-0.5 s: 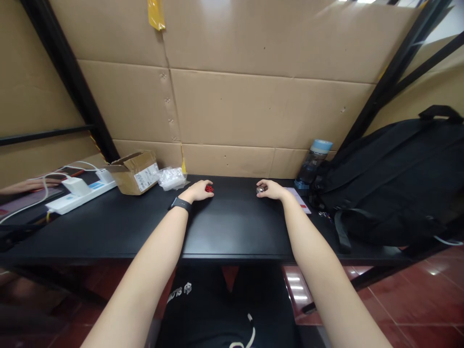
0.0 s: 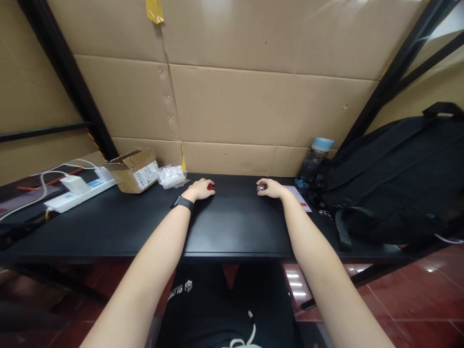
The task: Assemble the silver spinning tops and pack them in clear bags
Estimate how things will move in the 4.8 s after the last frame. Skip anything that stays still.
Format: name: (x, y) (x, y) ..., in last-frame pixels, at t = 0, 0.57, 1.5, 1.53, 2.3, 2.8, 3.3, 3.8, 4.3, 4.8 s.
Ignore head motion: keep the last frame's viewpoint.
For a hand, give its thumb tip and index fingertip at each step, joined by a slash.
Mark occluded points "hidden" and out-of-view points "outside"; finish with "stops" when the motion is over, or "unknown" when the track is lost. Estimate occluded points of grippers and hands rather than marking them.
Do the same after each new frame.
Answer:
left hand: (214, 192)/(213, 185) (214, 193)/(214, 185) (213, 193)/(213, 185) (213, 192)/(213, 185) (213, 192)/(212, 185) (213, 192)/(212, 185) (213, 192)/(213, 185) (213, 192)/(213, 185) (228, 193)/(230, 186) (232, 204)/(238, 196)

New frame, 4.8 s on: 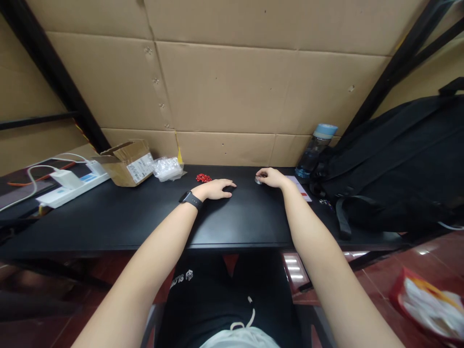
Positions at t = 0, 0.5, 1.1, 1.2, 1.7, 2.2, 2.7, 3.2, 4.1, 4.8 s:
silver spinning top disc: (258, 180) hidden hidden hidden hidden (258, 177) (259, 178) (258, 179) (237, 176) (233, 169)
left hand: (231, 195)/(236, 187) (231, 195)/(237, 187) (215, 180)/(212, 171) (215, 181)/(212, 174) (215, 181)/(212, 175) (215, 181)/(212, 173) (206, 183)/(205, 177) (210, 179)/(210, 181) (225, 175)/(227, 178) (229, 170)/(233, 170)
right hand: (258, 179)/(256, 177) (255, 180)/(254, 170) (246, 179)/(251, 173) (246, 179)/(250, 174) (246, 179)/(251, 173) (255, 182)/(255, 171) (260, 184)/(257, 174) (260, 184)/(257, 175) (239, 183)/(235, 172) (234, 178)/(235, 164)

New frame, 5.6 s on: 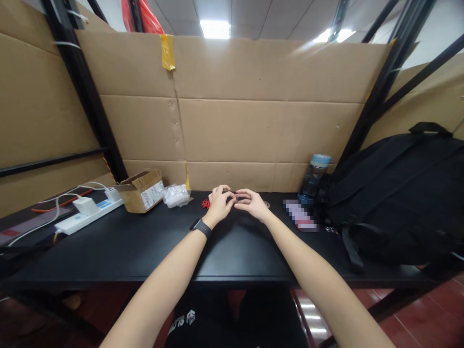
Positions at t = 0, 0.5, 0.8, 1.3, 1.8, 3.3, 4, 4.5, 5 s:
silver spinning top disc: (236, 198) (236, 198) (238, 201) (241, 211) stops
silver spinning top disc: (268, 205) (268, 205) (268, 205) hidden hidden (254, 195) (238, 197) stops
small red top stem: (236, 197) (238, 198) (240, 201) (242, 208) (244, 203) stops
left hand: (234, 200)/(234, 200) (232, 199)/(232, 200) (235, 201)/(234, 202) (216, 195)/(218, 193) (210, 207)/(211, 202) (221, 210)/(221, 212) (237, 199)/(236, 201) stops
right hand: (236, 208)/(237, 194) (238, 198)/(238, 198) (237, 201)/(238, 205) (245, 206)/(246, 210) (246, 202)/(250, 204) (255, 203)/(252, 193) (238, 205)/(239, 190) stops

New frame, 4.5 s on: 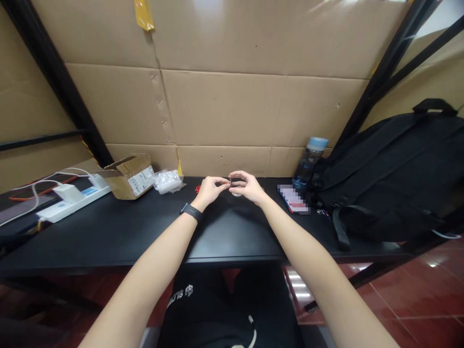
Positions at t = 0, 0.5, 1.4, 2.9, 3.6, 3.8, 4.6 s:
silver spinning top disc: (231, 183) (229, 181) (227, 183) (232, 197) (225, 195) stops
left hand: (230, 185)/(230, 185) (228, 184)/(229, 185) (227, 184)/(227, 185) (231, 193)/(231, 194) (206, 185)/(208, 183) (207, 186)/(209, 184) (170, 181)/(173, 172)
right hand: (231, 191)/(231, 176) (229, 192)/(231, 178) (231, 185)/(230, 185) (235, 190)/(235, 192) (255, 191)/(253, 186) (254, 192)/(251, 186) (250, 194)/(248, 189)

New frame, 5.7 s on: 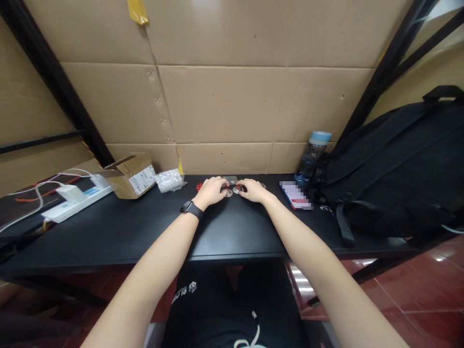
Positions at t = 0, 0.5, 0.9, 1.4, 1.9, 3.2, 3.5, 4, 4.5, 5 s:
silver spinning top disc: (236, 191) (238, 193) (238, 193) (237, 180) (233, 176) (243, 179) (249, 181) (250, 187) (246, 191) (247, 194)
silver spinning top disc: (228, 193) (228, 194) (227, 193) (230, 181) (231, 176) (241, 179) (247, 181) hidden hidden hidden
small red top stem: (239, 188) (239, 185) (239, 183) (239, 180) (235, 176) (247, 180) (252, 181) (251, 187) (249, 188) (247, 189)
small clear plastic bag: (231, 180) (231, 180) (231, 180) (231, 180) (231, 180) (229, 181) (231, 181) (235, 185) (234, 188) (234, 189)
left hand: (226, 190)/(228, 187) (226, 192)/(227, 194) (225, 189)/(224, 194) (226, 178)/(227, 179) (227, 176)/(227, 179) (233, 196)/(234, 182) (236, 197)/(240, 189) (241, 203)/(243, 199) (240, 208)/(242, 203) (240, 210)/(243, 202)
right hand: (239, 193)/(236, 186) (241, 191)/(239, 192) (242, 190)/(241, 191) (240, 180)/(240, 182) (236, 176)/(237, 177) (244, 186)/(238, 176) (251, 188)/(243, 178) (252, 195)/(244, 185) (247, 198)/(242, 189) (254, 199)/(246, 194)

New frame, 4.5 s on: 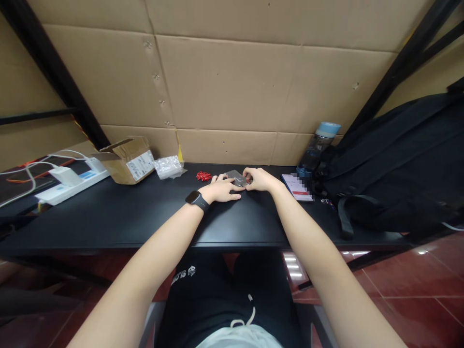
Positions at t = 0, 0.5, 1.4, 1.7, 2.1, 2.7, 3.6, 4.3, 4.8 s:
left hand: (241, 198)/(242, 193) (240, 200)/(243, 192) (239, 201)/(245, 192) (237, 199)/(243, 192) (235, 201)/(242, 192) (233, 187)/(237, 187) (231, 178)/(228, 180) (231, 179)/(228, 182) (234, 186)/(237, 182)
right hand: (248, 189)/(244, 180) (255, 189)/(247, 184) (242, 183)/(244, 177) (240, 183)/(244, 175) (240, 180)/(244, 172) (240, 177)/(241, 173) (245, 174)/(244, 176) (246, 184)/(240, 181) (243, 186)/(239, 185)

